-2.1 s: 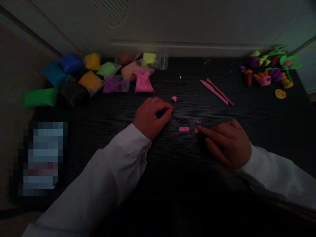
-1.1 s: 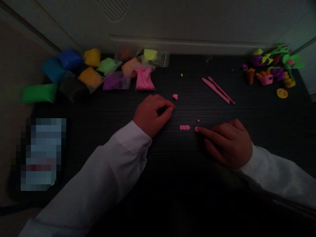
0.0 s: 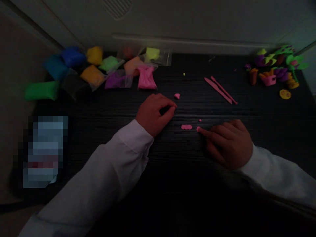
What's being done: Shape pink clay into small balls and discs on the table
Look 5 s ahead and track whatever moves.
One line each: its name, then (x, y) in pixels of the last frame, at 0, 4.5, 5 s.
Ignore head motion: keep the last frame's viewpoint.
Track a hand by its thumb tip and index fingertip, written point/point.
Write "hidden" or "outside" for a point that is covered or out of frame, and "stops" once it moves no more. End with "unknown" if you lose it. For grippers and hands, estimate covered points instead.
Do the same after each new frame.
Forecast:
right hand: (208, 143)/(199, 130) (215, 139)/(207, 133) (214, 139)/(206, 133)

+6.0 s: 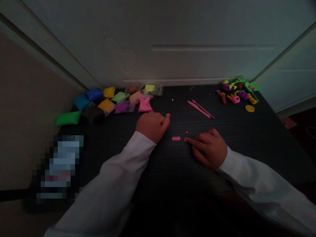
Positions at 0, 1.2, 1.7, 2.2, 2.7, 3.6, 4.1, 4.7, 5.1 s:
pink plastic clay knife: (199, 109) (199, 109) (199, 109) (199, 109) (198, 108) (197, 136) stops
right hand: (195, 149)/(187, 139) (194, 149)/(186, 139) (195, 150)/(187, 141) (194, 150)/(185, 141) (202, 116)/(204, 111) (202, 137)/(201, 137) (200, 137)/(200, 137) stops

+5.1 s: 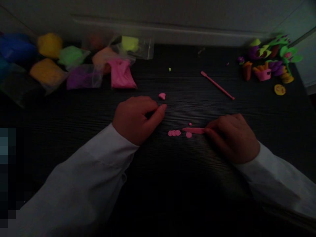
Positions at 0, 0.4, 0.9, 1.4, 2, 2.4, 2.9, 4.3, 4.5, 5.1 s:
pink plastic clay knife: (201, 131) (220, 106) (210, 108) stops
small round piece of pink clay: (189, 135) (189, 135) (189, 135) (188, 135) (188, 135) (189, 135) (181, 135) (182, 132) (187, 127) (186, 123)
left hand: (165, 108)/(157, 116) (166, 109)/(157, 117) (167, 109)/(158, 118) (167, 108)/(158, 118) (166, 108)/(157, 117) (166, 108)/(158, 117) (166, 107)/(159, 116) (166, 108)/(163, 115) (182, 132)/(179, 124) (183, 126)/(181, 122)
right hand: (208, 133)/(208, 131) (227, 110)/(226, 104) (195, 135)/(191, 130) (193, 136)/(191, 132) (192, 137)/(191, 133) (193, 136)/(192, 133) (188, 135)/(186, 132) (188, 132)/(184, 127) (191, 131)/(187, 122) (193, 130)/(189, 121)

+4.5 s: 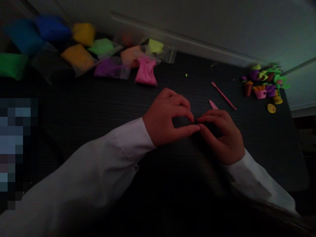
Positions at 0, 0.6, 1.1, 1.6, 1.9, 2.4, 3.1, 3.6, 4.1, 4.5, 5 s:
small round piece of pink clay: (199, 125) (200, 121) (200, 123) (200, 122) (203, 123) (193, 128) (191, 131) stops
left hand: (197, 127)/(193, 121) (198, 123)/(195, 120) (199, 127)/(198, 124) (199, 125)/(198, 123) (199, 125)/(198, 123) (191, 113)/(191, 113) (188, 118)/(191, 119) (189, 128)/(189, 127) stops
right hand: (201, 129)/(199, 121) (205, 128)/(203, 120) (205, 128)/(203, 122) (203, 130)/(201, 122) (203, 129)/(202, 124) (199, 131)/(197, 127) (195, 134)/(195, 131) stops

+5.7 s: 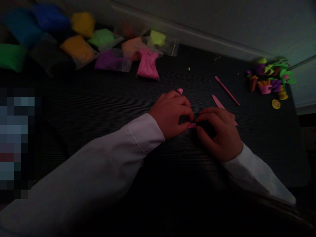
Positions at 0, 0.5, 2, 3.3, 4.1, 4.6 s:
left hand: (191, 124)/(191, 120) (191, 123)/(192, 120) (188, 115)/(191, 116) (191, 121)/(191, 120) stops

